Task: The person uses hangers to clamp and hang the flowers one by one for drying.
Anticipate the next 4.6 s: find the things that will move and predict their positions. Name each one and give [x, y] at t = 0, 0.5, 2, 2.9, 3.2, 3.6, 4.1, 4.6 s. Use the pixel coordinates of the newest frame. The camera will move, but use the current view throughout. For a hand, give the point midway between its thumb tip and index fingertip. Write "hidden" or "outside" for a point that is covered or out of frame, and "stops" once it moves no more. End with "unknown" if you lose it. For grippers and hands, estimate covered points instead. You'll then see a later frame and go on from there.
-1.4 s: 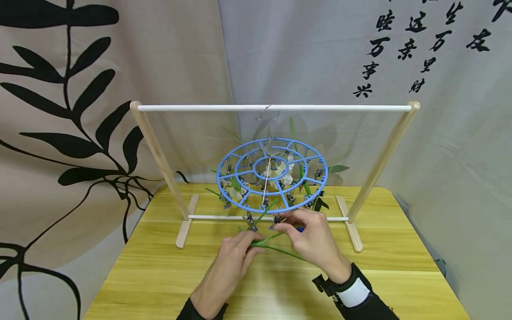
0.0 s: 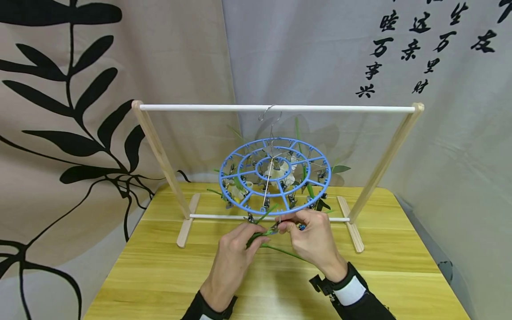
left hand: [265, 237] [267, 237] [261, 236] [255, 234] [253, 233] [249, 227] [260, 231] [260, 231]
right hand: [275, 222] [275, 223] [286, 238] [290, 253] [289, 255] [290, 255] [288, 260] [287, 261]

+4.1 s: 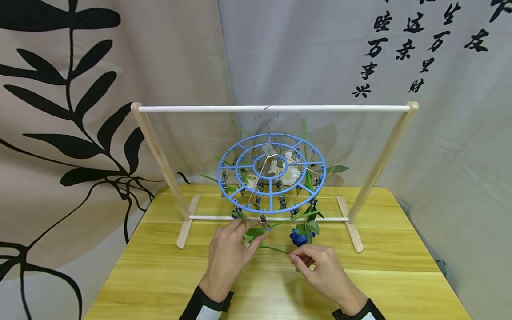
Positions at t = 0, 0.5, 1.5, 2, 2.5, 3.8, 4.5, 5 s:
white tulip with green stem: [261, 229] [261, 228] [241, 223] [238, 221] [238, 222] [245, 226] stops
left hand: [259, 231] [259, 231] [237, 227] [232, 224] [233, 225] [256, 259] [252, 257] [248, 255]
right hand: [287, 259] [285, 260] [303, 260] [303, 264] [299, 271] [301, 258] [311, 237] [287, 220]

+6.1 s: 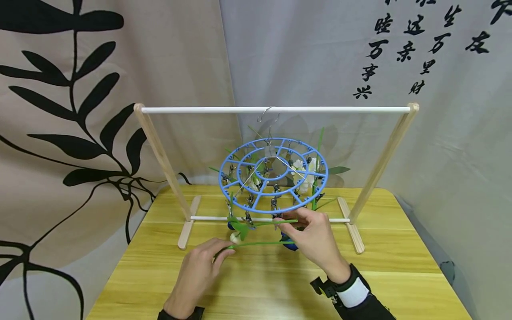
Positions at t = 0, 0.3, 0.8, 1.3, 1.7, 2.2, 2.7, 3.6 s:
pink tulip with green stem: [254, 244] [254, 242] [258, 242] [263, 239] [268, 235] [270, 230] stops
left hand: [231, 250] [230, 249] [246, 249] [254, 246] [262, 240] [266, 234] [269, 230] [270, 229]

